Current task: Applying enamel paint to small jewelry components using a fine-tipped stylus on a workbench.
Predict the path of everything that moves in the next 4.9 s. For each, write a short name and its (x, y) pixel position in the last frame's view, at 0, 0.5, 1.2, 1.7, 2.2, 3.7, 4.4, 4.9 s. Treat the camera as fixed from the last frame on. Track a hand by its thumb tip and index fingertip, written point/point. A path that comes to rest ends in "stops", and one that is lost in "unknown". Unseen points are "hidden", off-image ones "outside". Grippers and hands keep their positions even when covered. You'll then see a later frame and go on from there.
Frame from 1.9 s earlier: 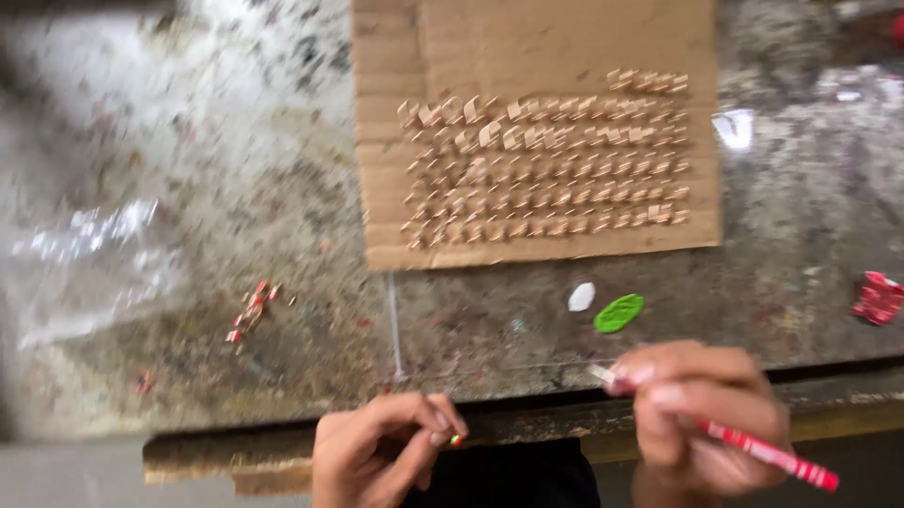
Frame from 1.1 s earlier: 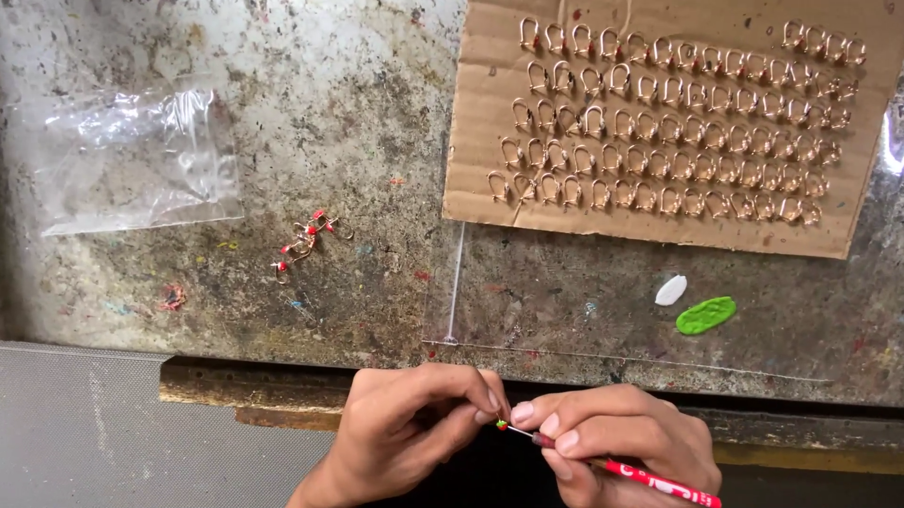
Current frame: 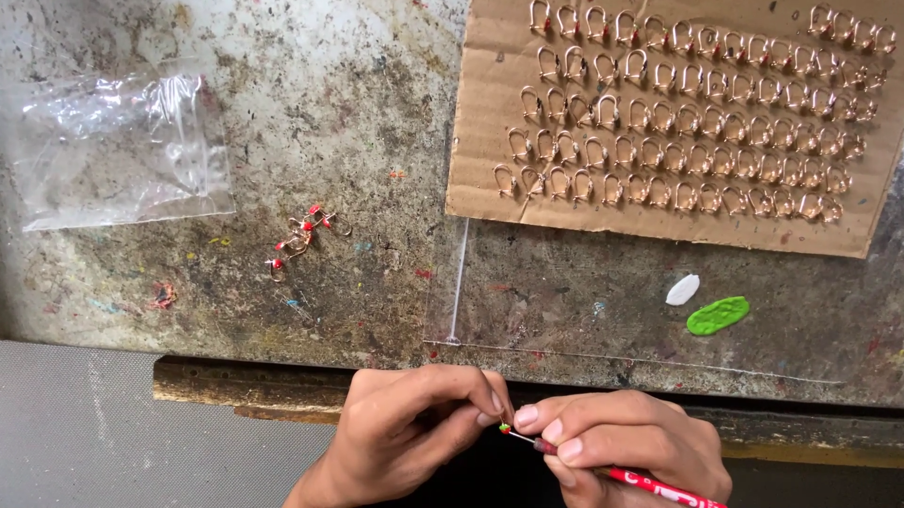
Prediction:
red fine-tipped stylus: (617, 474) (625, 478) (821, 385) (796, 487) (613, 461) (607, 453) (642, 473) (827, 387)
gold earring with red and green bead: (504, 426) (504, 427) (522, 434) (522, 394) (521, 389) (521, 389) (520, 390) (530, 415)
left hand: (491, 406)/(491, 406) (487, 409)/(490, 408) (520, 417)/(512, 424) (509, 388)/(500, 390) (509, 386)/(497, 386) (507, 387)/(496, 382) (508, 385)/(497, 388) (523, 404)/(516, 407)
right hand: (555, 461)/(564, 454) (561, 462)/(576, 456) (735, 331)/(752, 330) (712, 465)/(698, 435) (576, 433)/(587, 440) (568, 430)/(582, 433) (584, 437)/(619, 447) (746, 329)/(756, 333)

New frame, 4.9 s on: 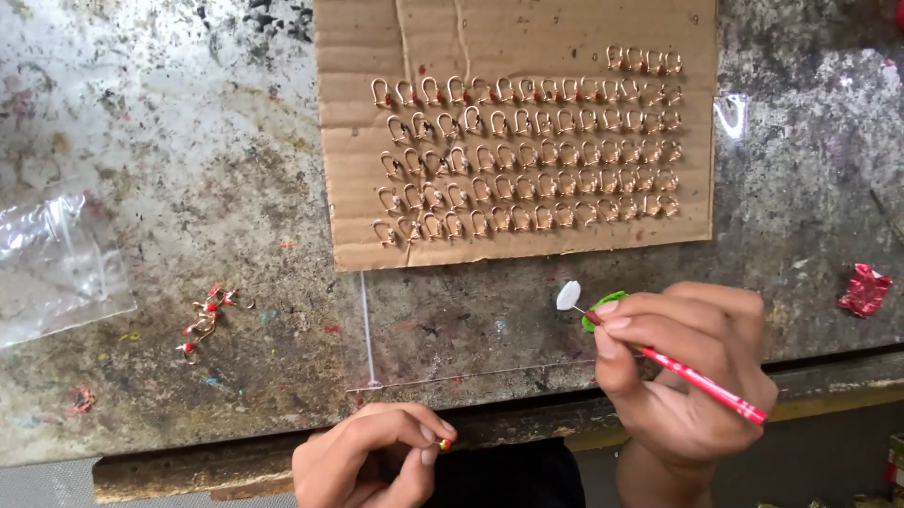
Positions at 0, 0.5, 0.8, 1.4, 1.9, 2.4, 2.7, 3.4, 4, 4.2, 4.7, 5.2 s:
red fine-tipped stylus: (670, 364) (674, 429) (526, 485) (507, 471) (506, 468) (502, 467) (502, 467) (527, 479) (672, 507) (692, 484) (644, 443) (615, 414)
gold earring with red and green bead: (442, 443) (433, 442) (428, 443) (429, 440) (430, 440) (429, 439) (429, 439) (430, 441) (459, 469) outside (546, 268) (606, 48)
left hand: (432, 435)/(430, 438) (416, 433)/(416, 432) (413, 434)/(413, 430) (413, 428)/(413, 422) (412, 429)/(413, 421) (409, 432)/(413, 421) (409, 431)/(413, 420) (412, 439)/(413, 430) (440, 469)/(443, 478) outside outside/(582, 38) (581, 13)/(582, 40)
right hand: (602, 326)/(614, 328) (600, 422)/(613, 394) (465, 477)/(490, 474) (462, 466)/(477, 464) (465, 467)/(475, 462) (459, 463)/(475, 460) (460, 462)/(474, 460) (489, 471)/(500, 457) (609, 476)/(630, 469) (637, 452)/(655, 450) (613, 427)/(643, 429) (622, 426)/(620, 417)

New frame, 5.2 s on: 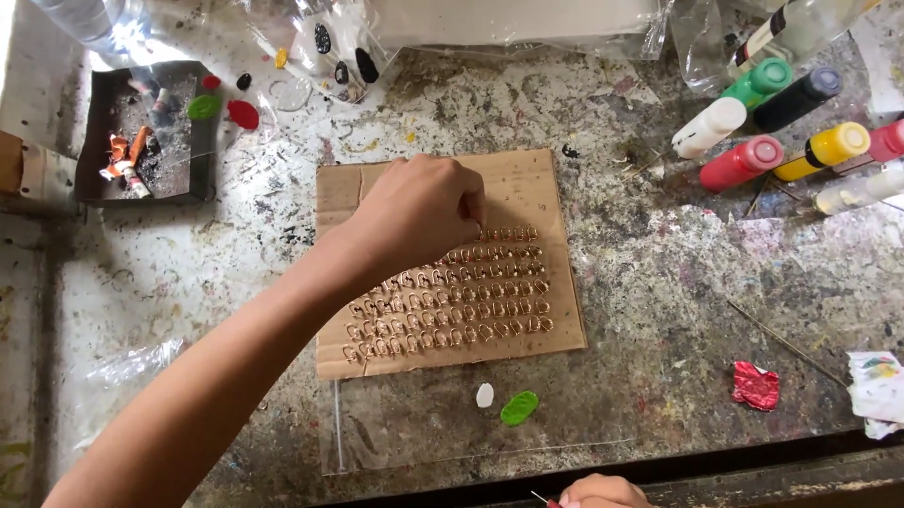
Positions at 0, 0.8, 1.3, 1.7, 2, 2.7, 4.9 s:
red fine-tipped stylus: (555, 504) (564, 506) outside outside outside outside outside
left hand: (463, 216)/(469, 228) (463, 202)/(485, 222) (477, 214)/(497, 224) (475, 212)/(497, 225) (486, 203)/(483, 201) (240, 445)/(219, 395) unknown
right hand: outside/(561, 507) (551, 501)/(568, 501) (550, 502)/(566, 500) (553, 505)/(568, 501) (559, 502)/(571, 499) (563, 497)/(579, 497) (893, 450)/(902, 487)

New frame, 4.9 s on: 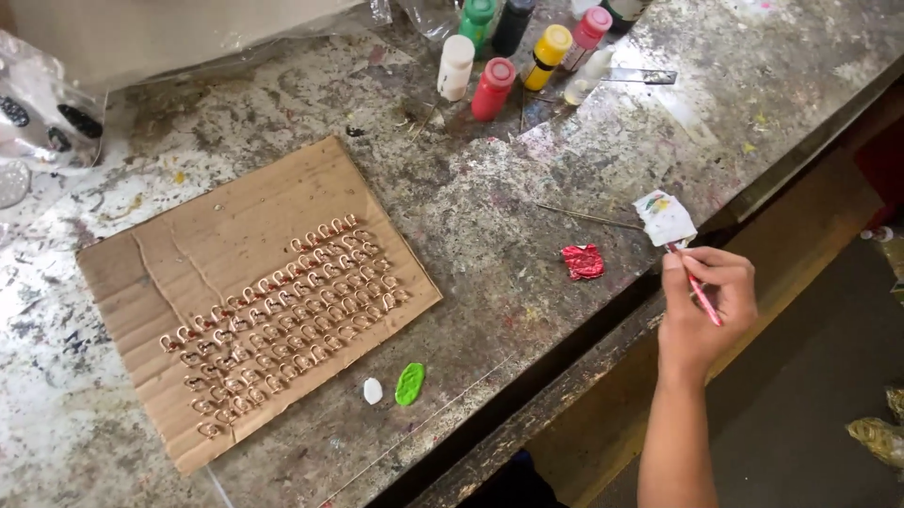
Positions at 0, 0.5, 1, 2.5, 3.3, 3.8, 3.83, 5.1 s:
red fine-tipped stylus: (695, 285) (688, 302) (475, 410) (447, 414) outside outside stops
right hand: (674, 253)/(687, 276) (677, 270)/(687, 294) (441, 402)/(449, 400) (415, 406)/(430, 406) outside outside stops

